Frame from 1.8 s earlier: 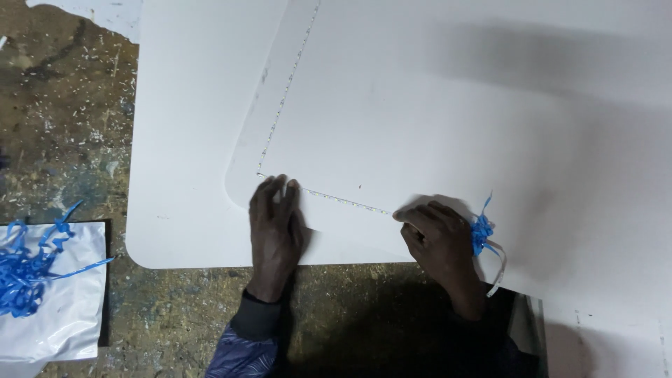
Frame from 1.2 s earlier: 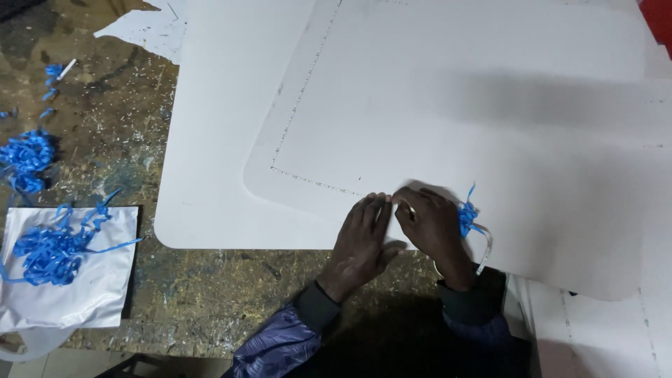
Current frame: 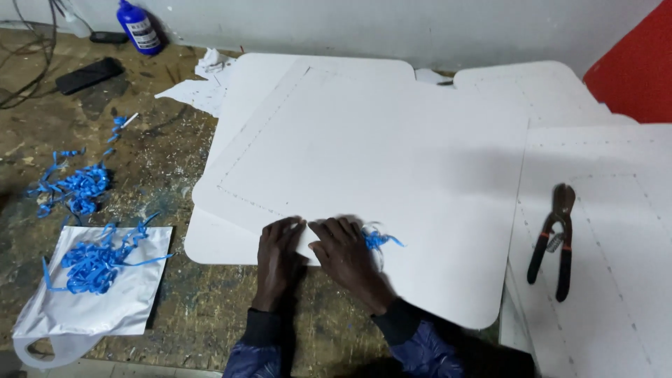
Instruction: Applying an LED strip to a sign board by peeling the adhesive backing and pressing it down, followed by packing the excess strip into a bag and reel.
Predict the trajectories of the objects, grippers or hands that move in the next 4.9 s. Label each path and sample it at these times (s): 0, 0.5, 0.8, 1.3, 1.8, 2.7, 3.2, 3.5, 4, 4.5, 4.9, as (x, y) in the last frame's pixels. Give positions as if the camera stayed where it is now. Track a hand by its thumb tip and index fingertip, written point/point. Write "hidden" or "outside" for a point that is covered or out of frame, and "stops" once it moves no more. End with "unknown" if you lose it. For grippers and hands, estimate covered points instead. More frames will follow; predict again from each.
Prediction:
white sign board: (378, 173) (372, 160) stops
thin LED strip: (307, 222) (321, 225) (333, 231) (348, 228) (339, 232) (326, 225) (321, 222) (316, 217) (332, 231) stops
curly blue adhesive backing: (375, 239) (396, 240) (412, 242) (607, 273) (543, 280) stops
left hand: (299, 261)/(304, 227) (322, 261)/(309, 223) (330, 253)/(309, 222) (337, 264)/(323, 225) (342, 265)/(308, 215) (337, 261)/(310, 216) (333, 256)/(298, 211) stops
right hand: (312, 252)/(309, 232) (335, 263)/(335, 239) (367, 252)/(363, 246) (582, 257)/(583, 263) (361, 253)/(365, 241) (337, 237)/(339, 231) (336, 233)/(333, 224) (327, 228)/(322, 219) (372, 249)/(367, 241) (371, 253)/(365, 246) (372, 254)/(368, 250)

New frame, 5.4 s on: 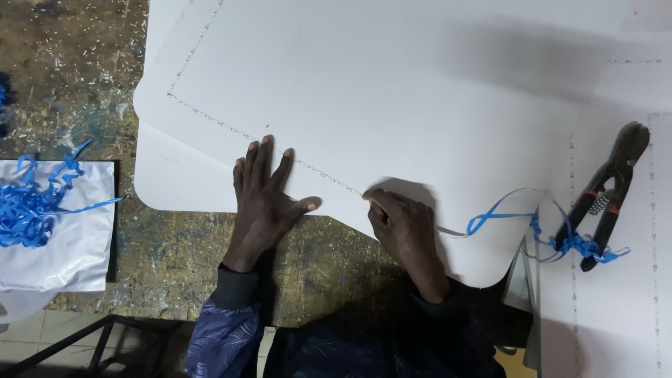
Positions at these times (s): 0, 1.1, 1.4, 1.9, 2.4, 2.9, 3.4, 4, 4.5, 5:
white sign board: (378, 79) (378, 79) (378, 79) (373, 61) (376, 76) (375, 82) stops
thin LED strip: (328, 177) (407, 219) (433, 229) (395, 220) (407, 238) (418, 243) (424, 238) (424, 233) (422, 230) (423, 241)
curly blue adhesive backing: (575, 244) (575, 244) (575, 244) (572, 255) (552, 257) stops
left hand: (324, 207)/(292, 153) (397, 262)/(393, 206) (426, 270)/(435, 228) (375, 248)/(391, 221) (382, 263)/(405, 230) (389, 264)/(417, 240) (392, 273)/(422, 246) (415, 271)/(425, 243) (417, 272)/(423, 239) (415, 276)/(417, 243)
right hand: (375, 206)/(365, 200) (440, 238)/(437, 229) (438, 235)/(437, 230) (401, 231)/(400, 225) (418, 247)/(418, 241) (428, 249)/(427, 237) (426, 228)/(427, 221) (424, 228)/(425, 222) (424, 230)/(428, 224) (435, 232)/(431, 224)

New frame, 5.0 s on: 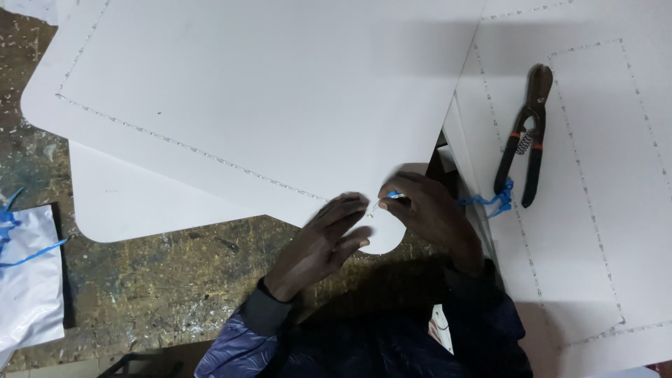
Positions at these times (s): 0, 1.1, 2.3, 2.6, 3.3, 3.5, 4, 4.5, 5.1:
thin LED strip: (372, 212) (373, 216) (381, 225) (389, 229) (386, 228) (389, 225) (380, 209) stops
left hand: (369, 246)/(366, 215) (362, 230)/(351, 197) (381, 273)/(372, 220) (387, 264)/(381, 222) (369, 230)/(376, 227) (375, 230)/(376, 227) (365, 226)/(372, 226) (366, 224)/(374, 226) (354, 264)/(373, 224)
right hand: (382, 202)/(377, 195) (404, 229)/(391, 226) (402, 232)/(391, 236) (400, 237)/(393, 234) (404, 236)/(401, 238) (405, 227)/(402, 223) (382, 198)/(381, 194) (378, 197)/(381, 192) (381, 191)/(378, 185)

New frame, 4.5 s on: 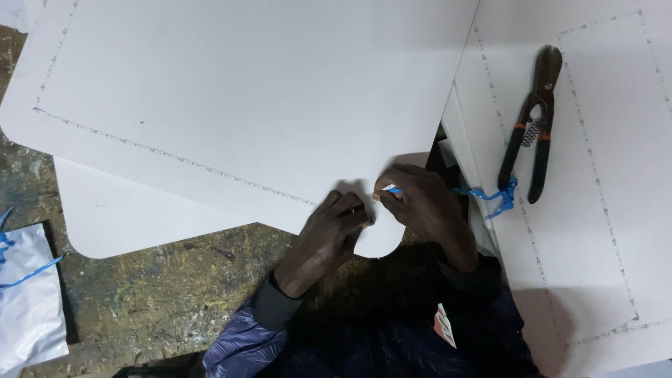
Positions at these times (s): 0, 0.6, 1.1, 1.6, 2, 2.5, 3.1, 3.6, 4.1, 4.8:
white sign board: (260, 68) (260, 68) (260, 68) (248, 87) (376, 87) (395, 43) (360, 34) (360, 34) (362, 16) (364, 24)
thin LED strip: (375, 207) (373, 207) (369, 231) (365, 240) (382, 293) (259, 219) (268, 205) (294, 208) (311, 186) (263, 182)
curly blue adhesive backing: (498, 195) (498, 194) (424, 190) (391, 199) (418, 251) (421, 213) (392, 207) (336, 214) (421, 199) (398, 206)
left hand: (362, 226)/(371, 227) (353, 264)/(370, 223) (359, 258)/(341, 231) (320, 252)/(309, 234) (331, 251)/(333, 263) (231, 166)/(225, 148) (267, 222)/(260, 190) (284, 227)/(296, 215) (333, 215)/(330, 202) (260, 201)/(257, 190)
right hand: (374, 196)/(377, 190) (377, 189)/(374, 183) (442, 162)/(455, 135) (402, 153)/(392, 137) (460, 217)/(463, 197) (337, 207)/(349, 187) (291, 230)/(277, 215) (361, 209)/(345, 194) (516, 187)/(485, 154) (285, 195)/(287, 182)

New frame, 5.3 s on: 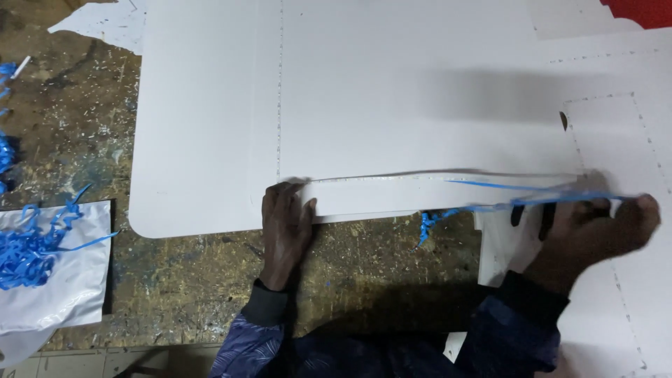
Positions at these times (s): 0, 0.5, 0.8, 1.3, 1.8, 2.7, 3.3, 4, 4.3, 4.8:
thin LED strip: (346, 181) (369, 176) (368, 174) (356, 163) (334, 184) (340, 181) (332, 182) (339, 179) stops
curly blue adhesive backing: (494, 205) (476, 227) (461, 201) (464, 242) (412, 215) (425, 211) (418, 210) stops
left hand: (315, 200)/(302, 185) (356, 179)/(357, 176) (357, 174)/(358, 168) (354, 174)/(354, 160) (304, 197)/(295, 178) (303, 192)/(298, 180) (280, 191)/(289, 180) (293, 177)/(285, 186) (295, 178)/(285, 188) (300, 178)/(278, 171)
right hand: (636, 193)/(611, 204) (639, 232)/(628, 249) (451, 231)/(443, 227) (359, 175)/(358, 154) (379, 181)/(376, 176) (415, 175)/(409, 173) (417, 180)/(412, 177) (415, 175)/(404, 174) stops

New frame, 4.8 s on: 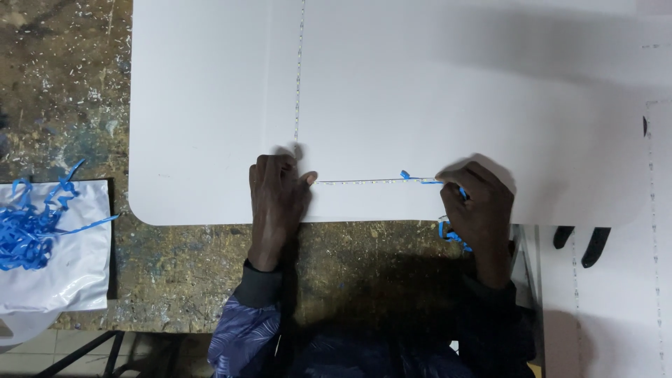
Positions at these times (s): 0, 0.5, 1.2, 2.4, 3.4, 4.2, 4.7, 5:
thin LED strip: (362, 182) (366, 182) (379, 184) (430, 195) (448, 187) (450, 187) (459, 193) (463, 190)
curly blue adhesive backing: (453, 233) (454, 234) (448, 229) (505, 273) (449, 268) stops
left hand: (318, 175)/(293, 165) (312, 190)/(322, 185) (358, 209)/(363, 187) (417, 233)/(409, 189) (425, 224)/(429, 189) (425, 224)/(429, 189) (418, 227)/(428, 189) (429, 226)/(430, 190)
right hand: (450, 183)/(437, 179) (454, 185)/(438, 183) (452, 189)/(439, 187) (535, 259)/(516, 249) (473, 230)/(475, 228) (484, 230)/(485, 221) (518, 203)/(509, 195) (521, 192)/(513, 188)

